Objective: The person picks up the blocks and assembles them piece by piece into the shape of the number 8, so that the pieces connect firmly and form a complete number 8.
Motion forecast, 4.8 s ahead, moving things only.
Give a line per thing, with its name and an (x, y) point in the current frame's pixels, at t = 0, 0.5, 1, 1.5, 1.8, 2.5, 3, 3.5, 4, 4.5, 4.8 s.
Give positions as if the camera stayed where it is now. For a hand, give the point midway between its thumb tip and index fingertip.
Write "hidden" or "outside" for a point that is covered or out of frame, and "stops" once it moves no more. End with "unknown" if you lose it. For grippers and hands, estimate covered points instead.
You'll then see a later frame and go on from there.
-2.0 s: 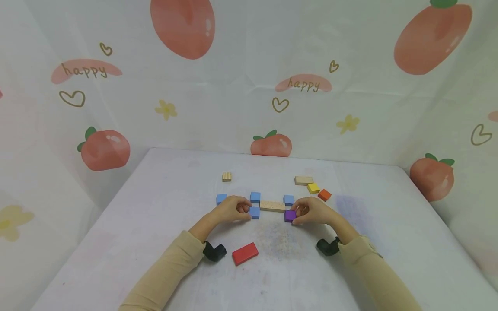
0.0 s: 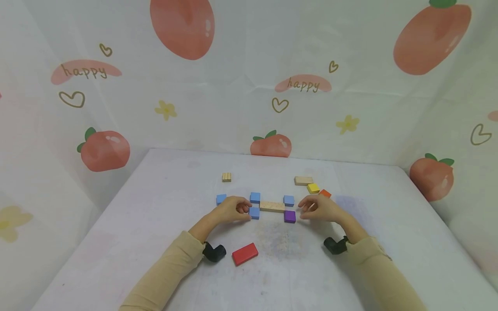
orange square block: (325, 194) (325, 195) (324, 195) (324, 195) (324, 195) (324, 195) (324, 195) (325, 195) (320, 194) (312, 197) (308, 201)
right hand: (299, 215) (315, 205) (327, 197) (327, 197) (326, 198) (326, 198) (327, 199) (328, 198) (322, 197) (313, 200) (310, 204)

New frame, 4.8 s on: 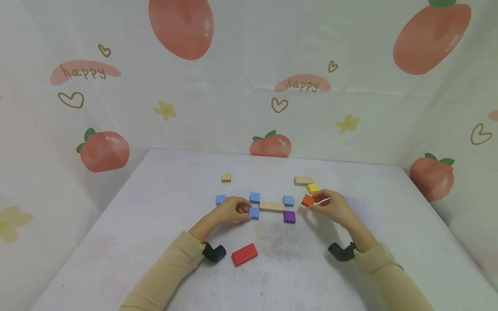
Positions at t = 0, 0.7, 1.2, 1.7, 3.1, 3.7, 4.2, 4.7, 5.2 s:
orange square block: (307, 201) (303, 207) (299, 211) (296, 217) (291, 228) stops
right hand: (309, 204) (305, 210) (300, 215) (298, 221) (292, 232) stops

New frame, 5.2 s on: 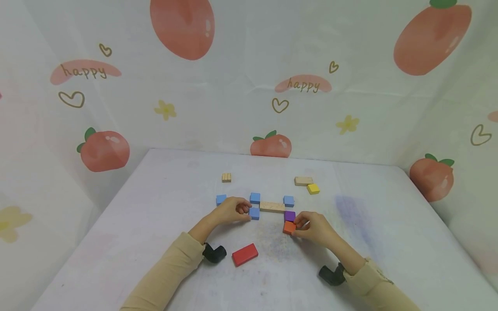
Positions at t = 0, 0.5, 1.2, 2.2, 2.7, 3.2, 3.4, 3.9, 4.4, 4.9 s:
light blue square block: (221, 200) (221, 200) (221, 200) (221, 200) (222, 200) (224, 201) (225, 201) (228, 202) (234, 207) (241, 213)
left hand: (249, 215) (247, 214) (233, 206) (215, 201) (215, 202) (217, 203) (218, 203) (221, 205) (228, 210) (235, 216)

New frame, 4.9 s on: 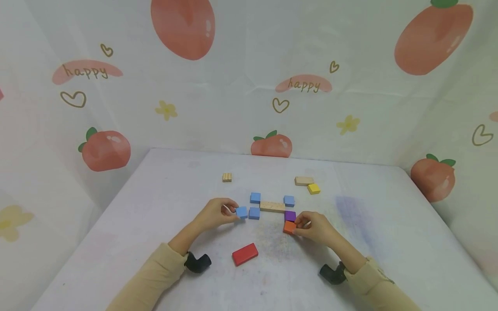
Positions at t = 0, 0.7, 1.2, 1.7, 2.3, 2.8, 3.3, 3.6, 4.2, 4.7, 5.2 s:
light blue square block: (241, 213) (249, 220) (253, 224) stops
left hand: (236, 216) (244, 224) (248, 227) stops

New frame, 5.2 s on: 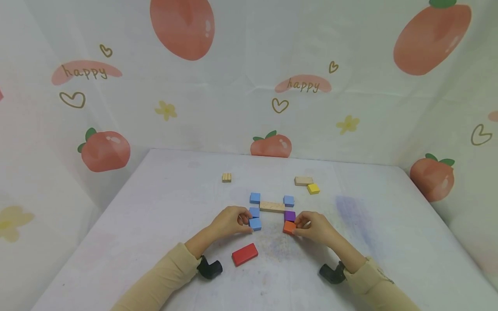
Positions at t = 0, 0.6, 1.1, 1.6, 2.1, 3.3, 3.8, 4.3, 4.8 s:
red rectangular block: (245, 255) (245, 255) (245, 255) (245, 255) (245, 254) (255, 240) (264, 234) (270, 233) (273, 232)
left hand: (249, 228) (248, 226) (244, 238) (242, 251) (242, 257) (251, 243) (259, 237) (265, 235) (267, 235)

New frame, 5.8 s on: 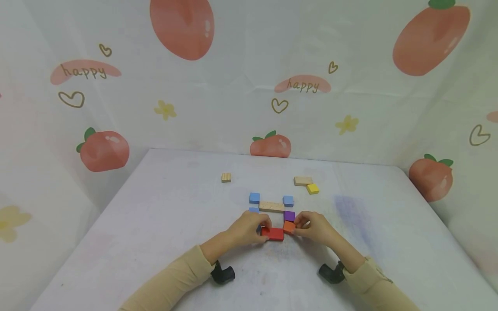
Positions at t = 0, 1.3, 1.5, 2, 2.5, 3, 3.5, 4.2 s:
left hand: (267, 236) (269, 237) (269, 237) (268, 237) (268, 237) (268, 236) (252, 225) (250, 227)

